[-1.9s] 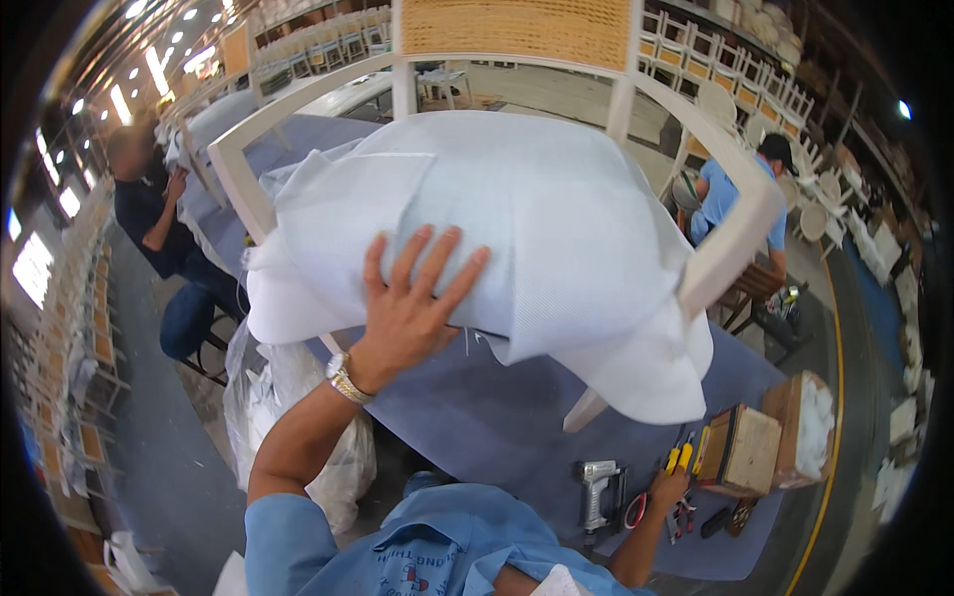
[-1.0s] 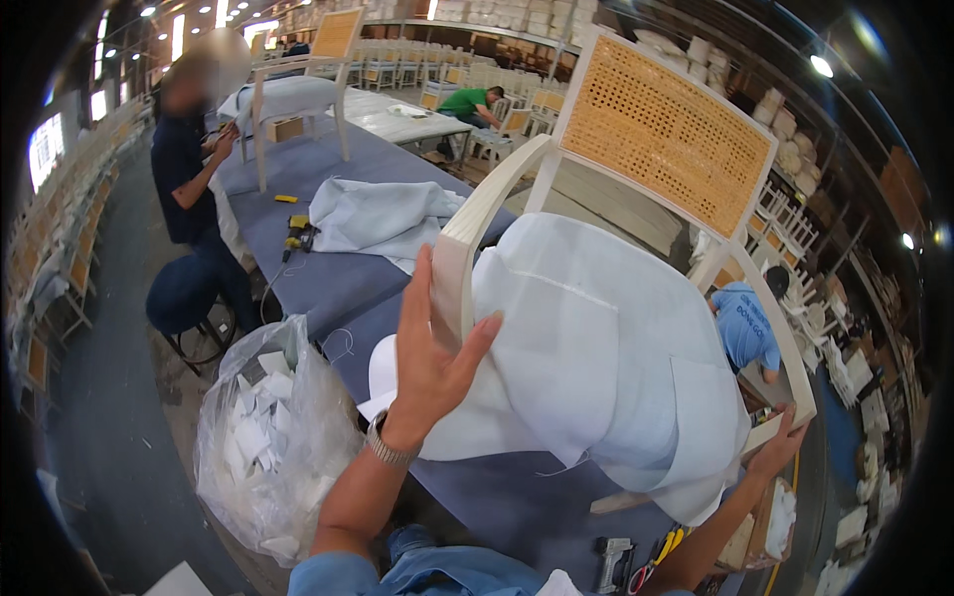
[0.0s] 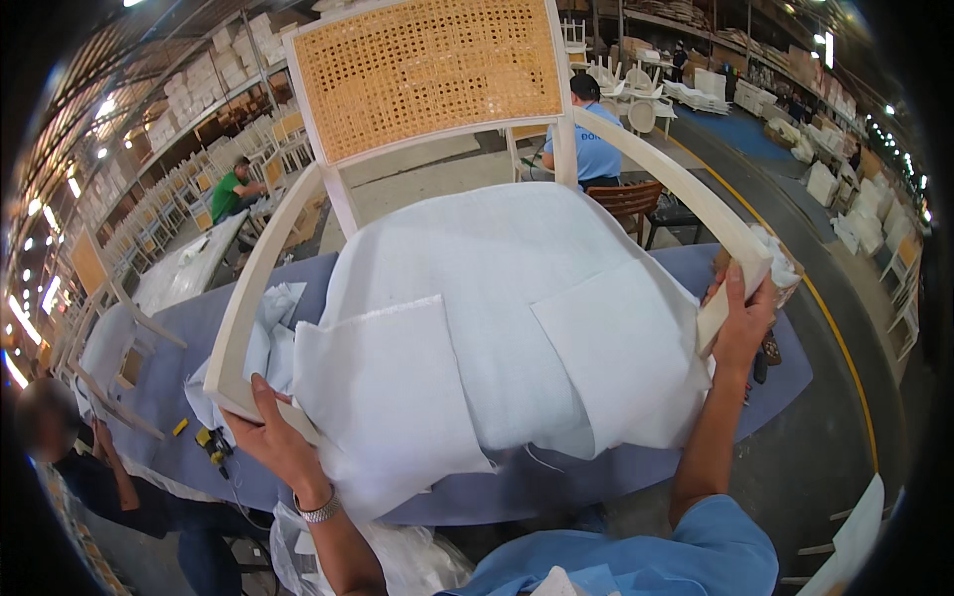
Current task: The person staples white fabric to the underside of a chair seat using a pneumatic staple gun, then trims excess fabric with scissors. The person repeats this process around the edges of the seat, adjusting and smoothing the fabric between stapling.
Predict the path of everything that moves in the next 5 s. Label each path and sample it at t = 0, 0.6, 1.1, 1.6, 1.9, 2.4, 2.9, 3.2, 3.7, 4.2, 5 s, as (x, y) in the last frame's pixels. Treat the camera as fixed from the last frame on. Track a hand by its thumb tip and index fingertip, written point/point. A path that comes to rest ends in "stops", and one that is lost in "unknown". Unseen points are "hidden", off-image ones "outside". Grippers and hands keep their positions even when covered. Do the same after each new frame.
white armchair with cane back and fabric-covered seat: (492, 283) (454, 288) (510, 273) (479, 259) (515, 265) (604, 286) (597, 279) (581, 305) (545, 321) (599, 312) (593, 309)
scissors with red and white handles: (708, 391) (708, 391) (708, 391) (708, 391) (708, 391) (708, 391) (708, 391) (708, 391) (714, 400) (716, 374) (711, 253)
left hand: (253, 376)/(245, 373) (222, 286)/(201, 285) (693, 362)/(610, 360) (404, 400)/(393, 371) outside/(464, 512) (511, 237)/(434, 171) (472, 181)/(373, 147) (324, 208)/(286, 182) (492, 265)/(459, 199) (632, 222)/(555, 164) (637, 357)/(540, 317)
right hand: (732, 265)/(737, 251) (671, 374)/(676, 302) (627, 178)/(589, 186) (552, 157)/(552, 185) (670, 223)/(667, 235) (767, 325)/(763, 322) (788, 334)/(775, 339) (804, 351)/(796, 349) (711, 410)/(715, 398) (808, 349)/(798, 349) (726, 288)/(704, 258)

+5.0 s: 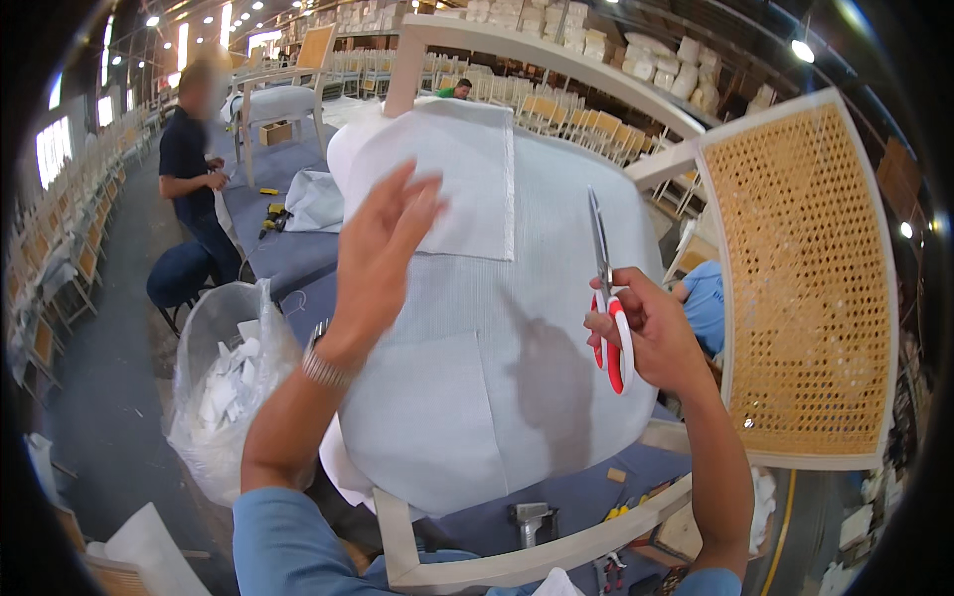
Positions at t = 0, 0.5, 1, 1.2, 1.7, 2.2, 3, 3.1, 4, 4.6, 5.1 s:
scissors with red and white handles: (607, 294) (580, 318) (558, 295) (542, 297) (537, 290) (527, 269) (500, 222) (503, 227) (494, 212) (479, 184) (463, 168)
left hand: (422, 197)/(419, 169) (414, 233)/(438, 246) (480, 235)/(483, 272) (482, 239)/(484, 276) (491, 242)/(493, 280) (495, 245)/(492, 291) (497, 257)/(501, 290) (498, 255)/(502, 290) (474, 270)/(449, 194) (446, 218)/(415, 148) (422, 186)/(400, 125)
right hand: (589, 320)/(598, 292) (585, 319)/(564, 328) (556, 307)/(540, 306) (531, 312)/(539, 318) (520, 311)/(534, 305) (507, 279)/(523, 292) (477, 220)/(501, 260) (477, 224)/(502, 262) (472, 200)/(496, 244) (453, 175)/(482, 225) (435, 156)/(465, 209)

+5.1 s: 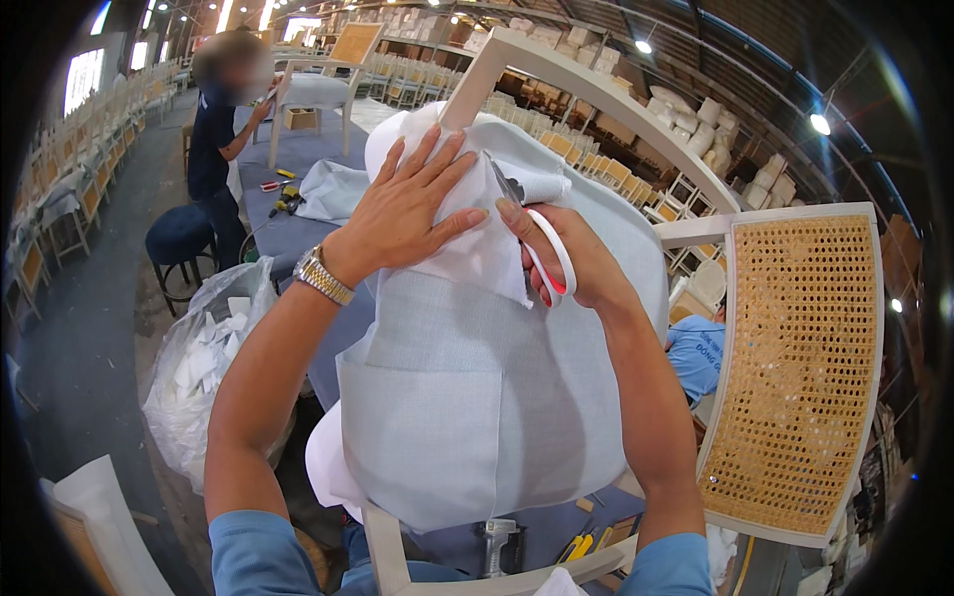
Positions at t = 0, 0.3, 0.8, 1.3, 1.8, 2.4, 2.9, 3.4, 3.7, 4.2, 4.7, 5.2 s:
white armchair with cane back and fabric-covered seat: (529, 335) (529, 335) (529, 335) (529, 335) (529, 335) (529, 335) (510, 253) (484, 277) (480, 252) (503, 280) (489, 266) (537, 282)
scissors with red and white handles: (523, 213) (521, 203) (516, 193) (512, 186) (509, 185) (689, 203) (647, 393) (674, 296) (624, 365) (581, 384) (700, 298) (686, 328)
right hand: (506, 199)/(516, 253) (514, 171)/(516, 241) (495, 176)/(509, 234) (503, 161)/(509, 221) (492, 162)/(500, 216) (672, 210)/(669, 231) (668, 392)/(634, 349) (704, 273)/(689, 247) (650, 364)/(646, 300) (568, 372)/(574, 361) (718, 301)/(696, 273) (702, 331)/(673, 308)

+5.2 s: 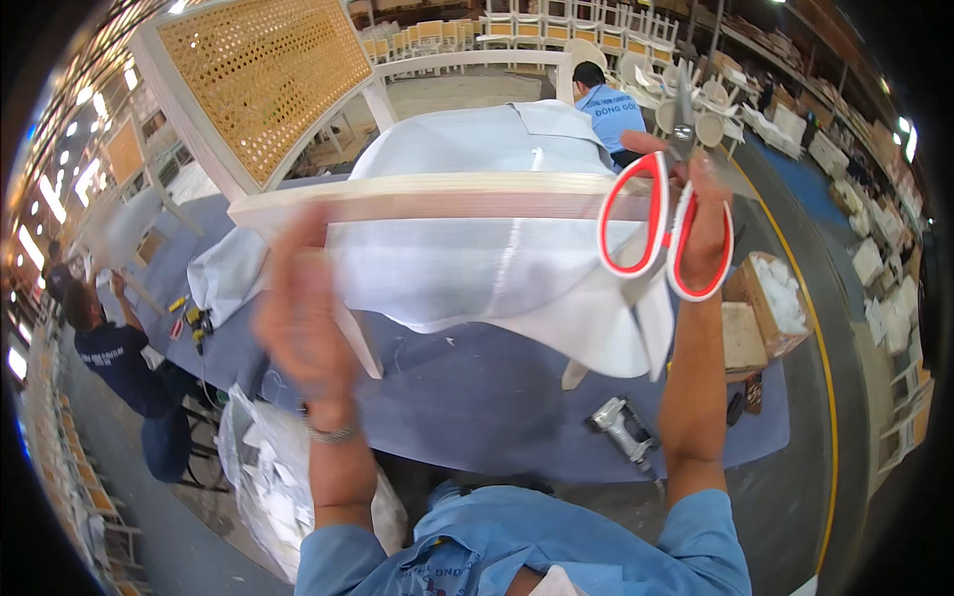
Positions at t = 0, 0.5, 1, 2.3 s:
white armchair with cane back and fabric-covered seat: (462, 201) (476, 205) (488, 206) (425, 264)
scissors with red and white handles: (677, 164) (653, 147) (676, 160) (750, 469)
left hand: (326, 268)/(316, 214) (308, 169)/(340, 165) (316, 172)/(345, 167) (259, 435)/(264, 394)
right hand: (700, 160)/(643, 145) (671, 138)/(650, 169) (695, 155)/(645, 168) (763, 483)/(712, 453)

